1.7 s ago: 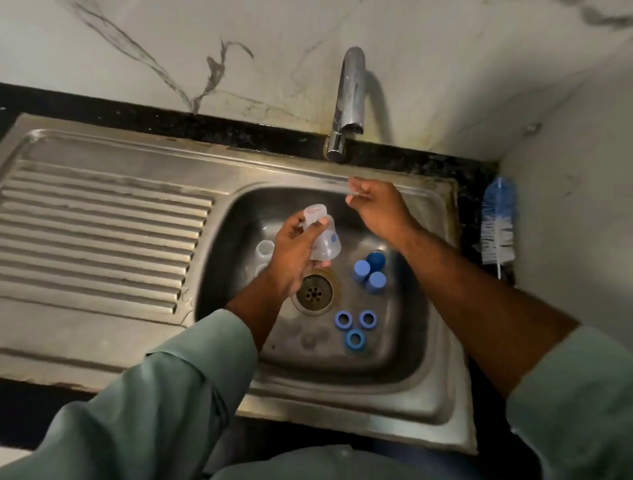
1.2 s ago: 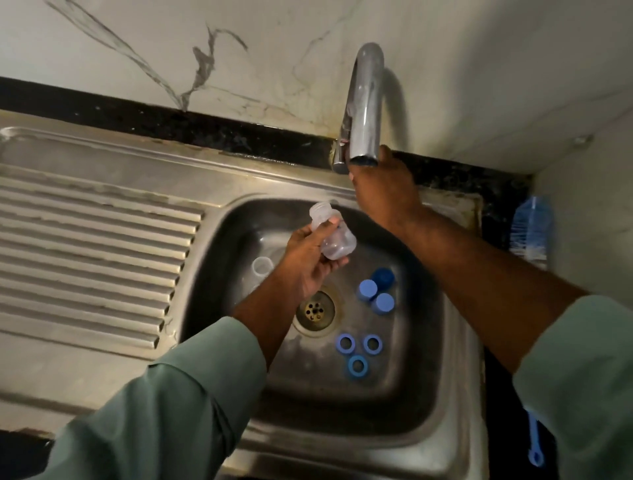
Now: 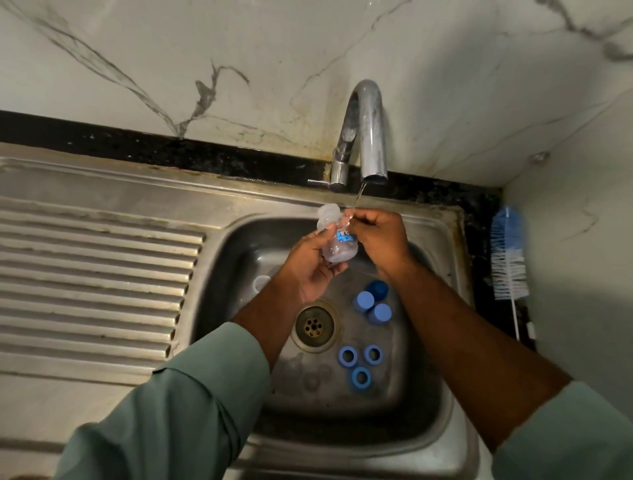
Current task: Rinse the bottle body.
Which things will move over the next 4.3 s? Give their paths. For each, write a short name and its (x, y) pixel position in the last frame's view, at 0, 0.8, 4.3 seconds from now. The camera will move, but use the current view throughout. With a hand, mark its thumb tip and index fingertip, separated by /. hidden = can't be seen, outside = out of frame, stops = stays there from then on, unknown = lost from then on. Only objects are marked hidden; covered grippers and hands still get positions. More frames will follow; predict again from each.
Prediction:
left hand: (334, 227)/(346, 232) (327, 211)/(333, 230) (346, 238)/(336, 223)
right hand: (345, 222)/(343, 210) (344, 227)/(341, 223) (342, 192)/(342, 183)

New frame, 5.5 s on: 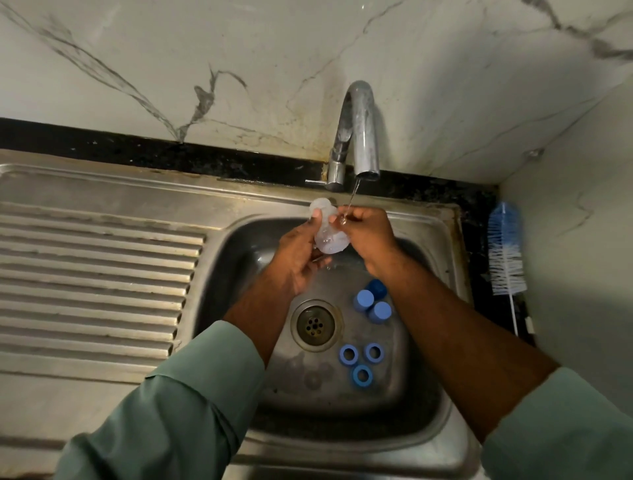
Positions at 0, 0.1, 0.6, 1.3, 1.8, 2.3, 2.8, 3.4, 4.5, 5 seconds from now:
clear plastic baby bottle body: (329, 229) (329, 227) (329, 241) (322, 239) (341, 229) (340, 244) (331, 232) (333, 237) (327, 240) (342, 247)
left hand: (322, 215)/(332, 224) (325, 219)/(330, 224) (320, 219)/(329, 245) (332, 259)/(316, 231) (326, 262)/(313, 228) (325, 267)/(308, 225) (327, 273)/(309, 229) (339, 264)/(321, 221) (339, 258)/(328, 226) (340, 260)/(335, 220)
right hand: (331, 219)/(330, 212) (334, 218)/(333, 209) (331, 220)/(327, 231) (329, 240)/(329, 222) (336, 239)/(343, 213) (338, 244)/(345, 211) (330, 233)/(335, 208) (333, 237)/(337, 217) (328, 193)/(324, 175) (352, 189)/(348, 179)

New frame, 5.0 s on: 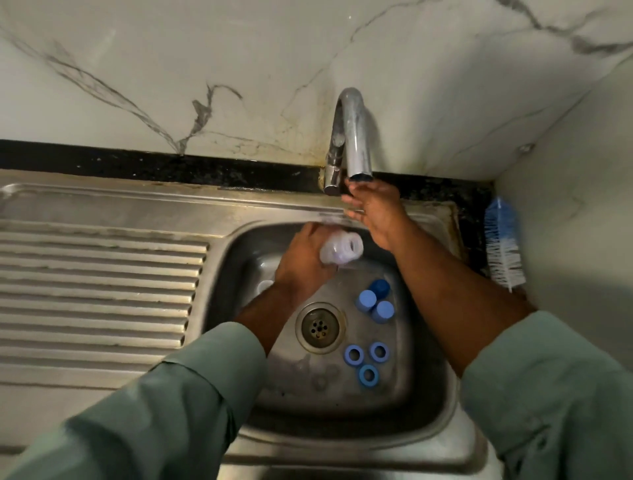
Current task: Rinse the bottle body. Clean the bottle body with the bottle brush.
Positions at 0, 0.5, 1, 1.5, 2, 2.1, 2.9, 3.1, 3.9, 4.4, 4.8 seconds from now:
clear plastic baby bottle body: (341, 248) (381, 288) (429, 337) (311, 297) (158, 240) (154, 240) (213, 234) (231, 249) (195, 237) (205, 259) (200, 258)
blue and white bottle brush: (505, 261) (505, 261) (500, 261) (414, 241) (302, 288) (299, 283) (282, 271) (306, 276) (288, 274) (288, 291) (286, 278)
left hand: (340, 262)/(334, 222) (359, 296)/(377, 279) (418, 332)/(447, 294) (319, 294)/(297, 272) (160, 226)/(140, 225) (162, 224)/(153, 224) (221, 222)/(241, 228) (258, 240)/(220, 232) (203, 206)/(229, 227) (224, 236)/(225, 246) (218, 231)/(229, 250)
right hand: (348, 191)/(344, 182) (431, 294)/(426, 299) (540, 366)/(534, 354) (502, 378)/(498, 374) (429, 403)/(419, 392) (417, 403)/(406, 390) (379, 390)/(364, 398) (462, 375)/(436, 345) (393, 406)/(378, 415) (437, 396)/(405, 361) (426, 365)/(406, 341)

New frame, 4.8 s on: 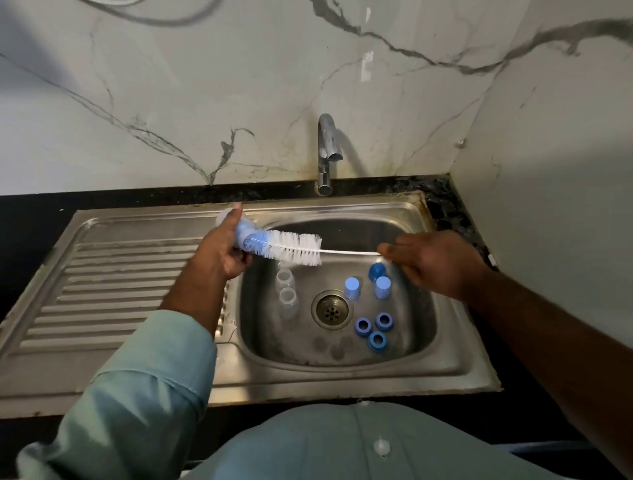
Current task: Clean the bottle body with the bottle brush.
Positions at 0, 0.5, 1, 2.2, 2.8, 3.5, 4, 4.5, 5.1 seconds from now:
clear plastic baby bottle body: (237, 229) (233, 223) (244, 236) (238, 235) (240, 227) (245, 227) (253, 229) (257, 239) (260, 238)
blue and white bottle brush: (298, 248) (297, 237) (285, 268) (292, 250) (292, 260) (301, 240) (311, 230) (307, 252) (316, 246)
left hand: (249, 206)/(256, 225) (235, 210)/(252, 216) (263, 227)/(234, 231) (252, 219)/(242, 226) (250, 216)/(236, 219) (227, 215)/(241, 220) (237, 206)/(250, 213) (245, 210)/(261, 229) (234, 197)/(250, 226)
right hand: (397, 267)/(379, 248) (377, 266)/(368, 266) (385, 291)/(364, 271) (363, 269)/(358, 282) (361, 298)/(359, 306) (367, 268)/(360, 276) (393, 238)/(399, 240) (378, 273)/(380, 283) (379, 263)/(385, 279)

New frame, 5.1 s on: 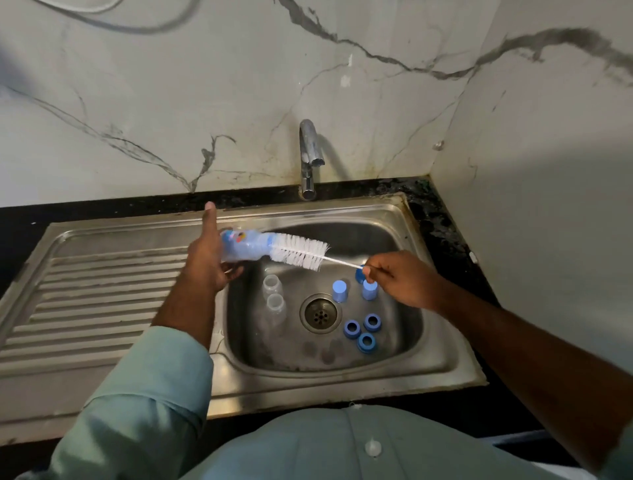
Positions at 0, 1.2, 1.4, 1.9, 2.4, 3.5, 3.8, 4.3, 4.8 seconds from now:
clear plastic baby bottle body: (244, 245) (242, 228) (246, 228) (248, 229) (183, 219) (275, 275) (274, 275) (289, 280) (274, 276)
blue and white bottle brush: (302, 251) (301, 250) (302, 249) (313, 256) (355, 219) (291, 239) (292, 239) (292, 236) (289, 246)
left hand: (216, 205)/(234, 233) (202, 204)/(229, 220) (228, 222)/(227, 225) (235, 230)/(221, 212) (189, 212)/(173, 219) (287, 261)/(274, 242) (284, 260)/(272, 242) (299, 267)/(289, 247) (268, 253)/(274, 250)
right hand: (364, 266)/(370, 281) (359, 281)/(359, 296) (358, 278)/(360, 292) (369, 284)/(370, 301) (414, 250)/(415, 265) (358, 282)/(355, 277) (363, 283)/(358, 276) (358, 284)/(355, 281) (375, 290)/(356, 260)

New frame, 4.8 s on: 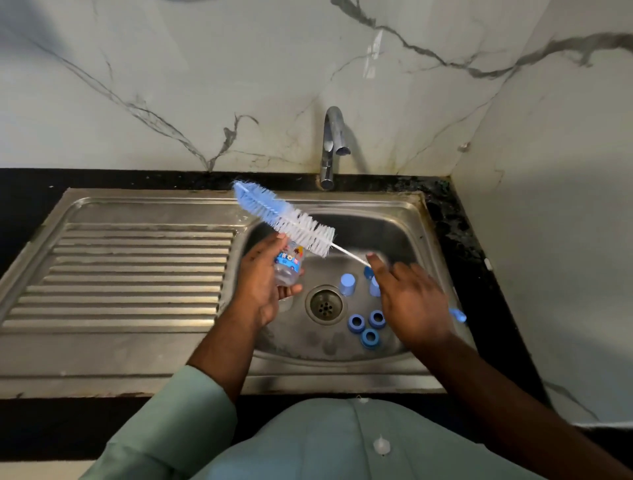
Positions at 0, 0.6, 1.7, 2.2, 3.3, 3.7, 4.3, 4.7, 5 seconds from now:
clear plastic baby bottle body: (289, 261) (278, 261) (277, 268) (282, 261) (295, 248) (308, 255) (298, 250) (321, 256) (316, 253)
blue and white bottle brush: (308, 233) (307, 236) (308, 249) (309, 240) (364, 238) (342, 237) (327, 241) (330, 229) (328, 224)
left hand: (285, 237)/(291, 236) (296, 256)/(279, 232) (277, 244)/(283, 250) (285, 244)/(302, 249) (305, 244)/(296, 230) (322, 275)/(310, 233) (314, 268)/(294, 233) (327, 272)/(314, 235) (327, 274)/(313, 231)
right hand: (390, 285)/(373, 253) (370, 291)/(352, 274) (369, 308)/(354, 280) (371, 302)/(357, 275) (406, 304)/(393, 286) (389, 304)/(366, 300) (374, 301)/(354, 304) (376, 287)/(358, 295) (378, 282)/(359, 284)

